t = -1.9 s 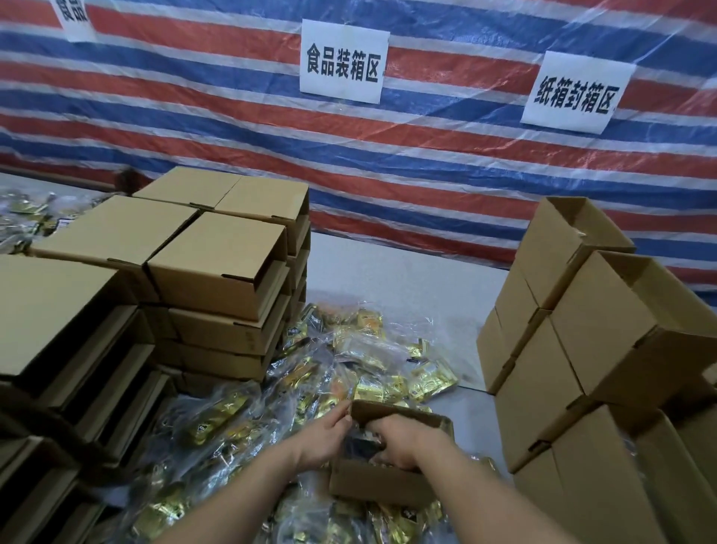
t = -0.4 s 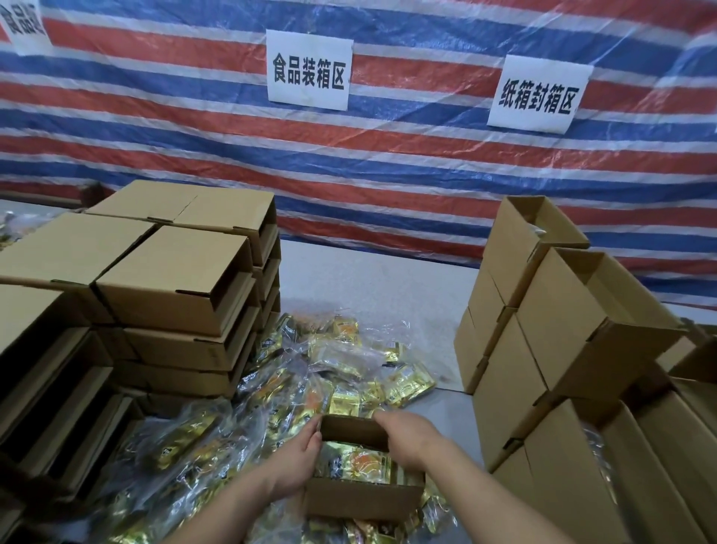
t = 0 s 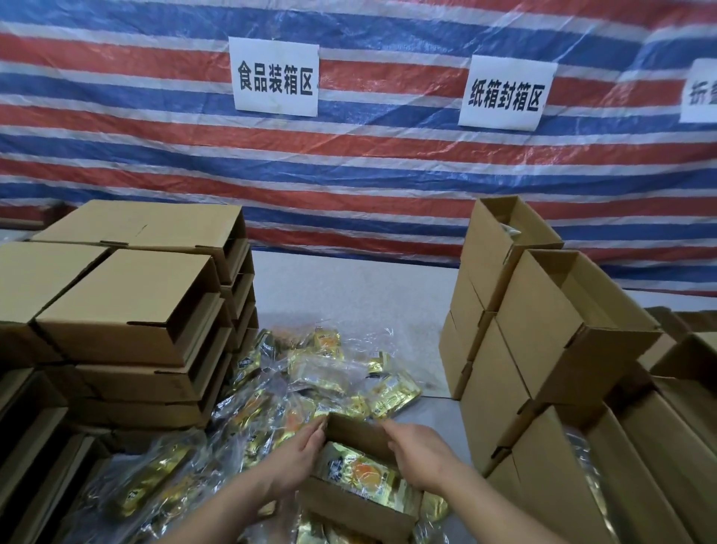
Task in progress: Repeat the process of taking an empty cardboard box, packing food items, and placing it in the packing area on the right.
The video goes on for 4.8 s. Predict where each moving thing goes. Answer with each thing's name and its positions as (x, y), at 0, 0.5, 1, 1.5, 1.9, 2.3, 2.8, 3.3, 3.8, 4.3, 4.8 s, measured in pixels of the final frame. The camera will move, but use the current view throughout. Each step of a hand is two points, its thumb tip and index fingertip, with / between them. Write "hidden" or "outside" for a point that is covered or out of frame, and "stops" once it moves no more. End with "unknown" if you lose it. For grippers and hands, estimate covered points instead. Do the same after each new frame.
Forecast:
small open cardboard box: (361, 480) (428, 374) (436, 356) (424, 354) (426, 354) (426, 346) (427, 357) stops
clear bag of gold snack packets: (363, 476) (429, 373) (436, 354) (423, 346) (426, 338) (425, 333) (428, 342) stops
small open cardboard box: (129, 305) (129, 305) (129, 305) (129, 305) (129, 305) (129, 305) (129, 305) (159, 296) (250, 308) (346, 475) outside
left hand: (322, 425)/(324, 407) (378, 418)/(378, 403) (398, 422)/(407, 397) (359, 419)/(360, 406) (347, 425)/(356, 408) (349, 435)/(354, 414) (308, 388)/(309, 369) (179, 323)/(159, 291) (171, 269)/(193, 259) (283, 430)/(305, 429) (307, 515)/(315, 524)
right hand: (398, 442)/(380, 430) (464, 373)/(462, 352) (466, 354)/(466, 338) (447, 350)/(443, 344) (419, 362)/(419, 338) (423, 362)/(420, 350) (354, 384)/(353, 369) (262, 326)/(264, 304) (255, 266)/(266, 213) (349, 446)/(357, 448) (347, 533)/(370, 540)

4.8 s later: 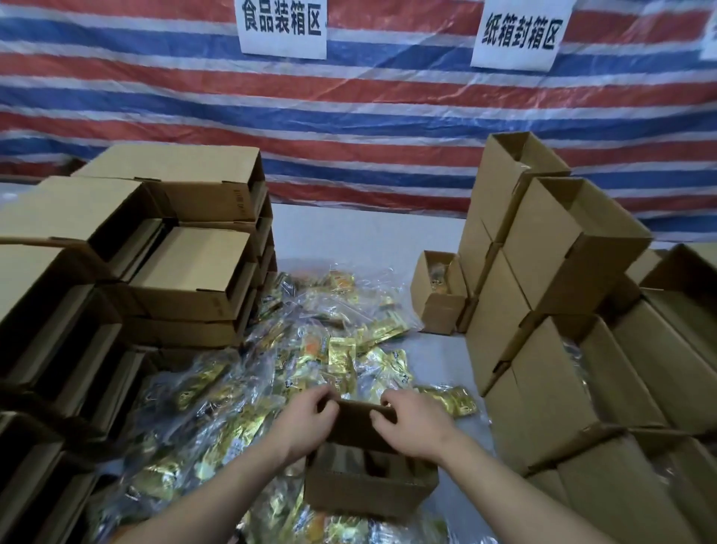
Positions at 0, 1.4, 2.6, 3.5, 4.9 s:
small open cardboard box: (370, 462) (361, 460) (369, 474) (374, 470) (381, 472)
clear bag of gold snack packets: (446, 400) (429, 413) (442, 290) (375, 382) (375, 474)
left hand: (336, 400)/(343, 406) (415, 386)/(401, 390) (354, 437)/(359, 430) (344, 408)/(348, 420) (357, 418)/(357, 434)
right hand: (370, 411)/(389, 418) (450, 423)/(429, 376) (466, 260)/(429, 272) (365, 406)/(357, 350) (370, 429)/(373, 451)

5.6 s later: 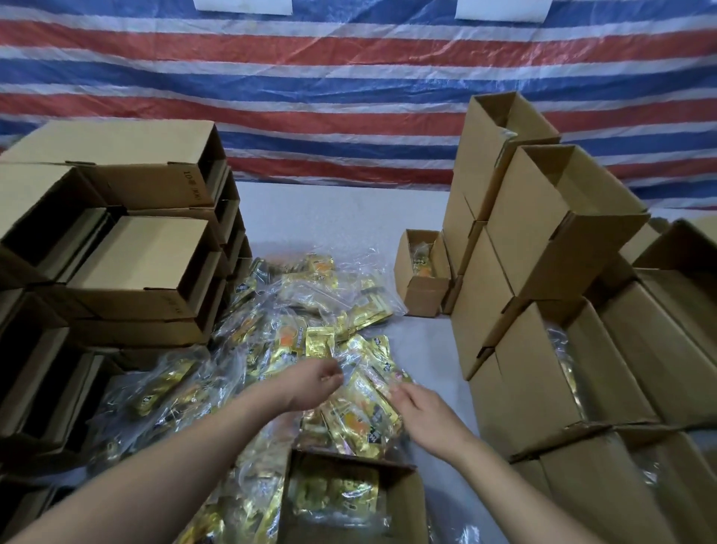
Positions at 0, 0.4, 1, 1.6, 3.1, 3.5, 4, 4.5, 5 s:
small open cardboard box: (353, 499) (353, 499) (353, 499) (353, 499) (357, 487) (356, 481) (358, 485) (355, 477) (390, 289)
clear bag of gold snack packets: (358, 415) (369, 426) (363, 405) (358, 297) (336, 468) (334, 478) (342, 483) (348, 486) (388, 297)
left hand: (345, 374)/(344, 373) (338, 439)/(370, 412) (339, 413)/(349, 391) (364, 325)/(363, 313) (322, 422)/(333, 433) (315, 424)/(329, 430) (318, 431)/(331, 436) (311, 424)/(324, 433) (383, 304)/(358, 304)
right hand: (390, 385)/(390, 411) (418, 363)/(418, 390) (428, 358)/(418, 375) (420, 292)/(400, 267) (339, 485)/(328, 481) (325, 497)/(318, 462) (332, 476)/(350, 504) (381, 443)/(383, 450) (426, 304)/(419, 306)

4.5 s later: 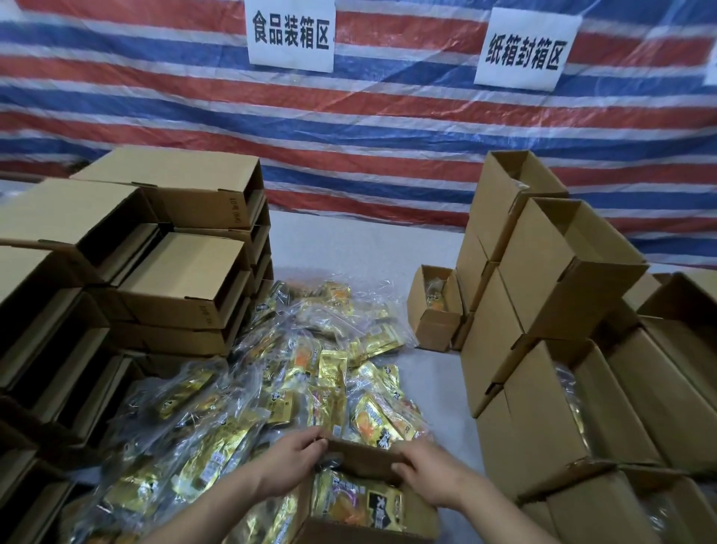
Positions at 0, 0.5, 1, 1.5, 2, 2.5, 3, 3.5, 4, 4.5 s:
small open cardboard box: (364, 496) (407, 316) (445, 256) (450, 257) (451, 261) stops
clear bag of gold snack packets: (358, 500) (405, 325) (441, 253) (448, 245) stops
small open cardboard box: (22, 289) (22, 289) (22, 289) (22, 289) (22, 289) (22, 289) (22, 289) (22, 289) (22, 289) outside
left hand: (325, 438)/(337, 449) (402, 327)/(377, 328) (432, 258)/(429, 273) (444, 254)/(444, 265) (440, 253)/(434, 265) (450, 248)/(431, 259) (422, 252)/(409, 266) (328, 274)/(333, 287) (124, 244)/(119, 235) (19, 320)/outside
right hand: (390, 465)/(391, 472) (440, 333)/(433, 335) (465, 267)/(457, 282) (461, 254)/(450, 275) (466, 259)/(456, 280) (471, 262)/(457, 285) (453, 279)/(444, 293) (369, 296)/(358, 305) (193, 263)/(183, 269) (120, 280)/(109, 287)

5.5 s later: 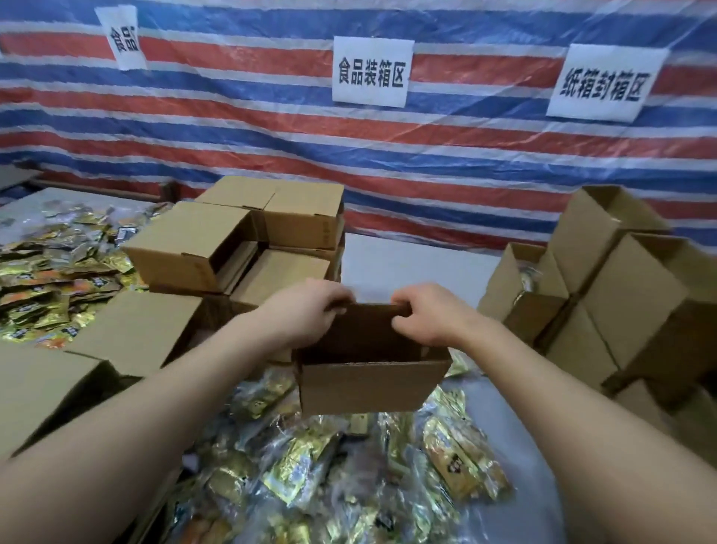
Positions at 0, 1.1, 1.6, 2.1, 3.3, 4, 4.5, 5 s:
small open cardboard box: (370, 359) outside outside outside outside outside outside outside
clear bag of gold snack packets: (454, 458) (454, 458) (454, 458) (461, 458) (479, 359) (494, 417) (409, 541) outside
left hand: (340, 306)/(357, 300) (426, 504)/(414, 489) (442, 449)/(468, 419) (446, 467)/(460, 442) (498, 297)/(508, 337) (406, 493)/(400, 472) (390, 478)/(375, 510) (389, 485)/(377, 510)
right hand: (395, 317)/(403, 323) (450, 478)/(460, 512) (498, 415)/(486, 430) (509, 422)/(502, 444) (451, 356)/(454, 328) (469, 409)/(468, 369) outside/(410, 538) outside

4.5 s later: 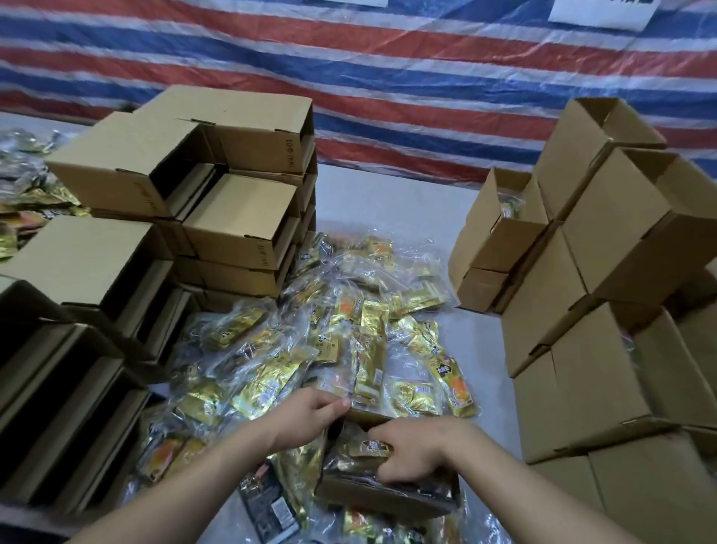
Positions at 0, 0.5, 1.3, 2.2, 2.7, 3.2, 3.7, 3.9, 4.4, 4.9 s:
clear bag of gold snack packets: (367, 451) (358, 464) (372, 472) stops
clear bag of gold snack packets: (451, 381) (451, 381) (451, 381) (465, 398) (467, 376) (472, 262) (470, 285) (477, 287) (434, 327) (378, 418)
left hand: (351, 397)/(337, 426) (351, 404)/(340, 426) (357, 407)/(357, 421) (460, 380)/(470, 371) (448, 365)/(456, 357) (472, 278)/(473, 274) (424, 261)/(418, 231) (387, 287)/(382, 278) (404, 324)/(397, 284) (349, 423)/(351, 433)
right hand: (378, 473)/(371, 449) (364, 463)/(376, 472) (401, 395)/(414, 422) (503, 356)/(479, 375) (514, 354)/(493, 362) (464, 257)/(460, 270) (456, 261)/(445, 259) (469, 265)/(457, 259) (419, 310)/(408, 301) (363, 452)/(361, 388)

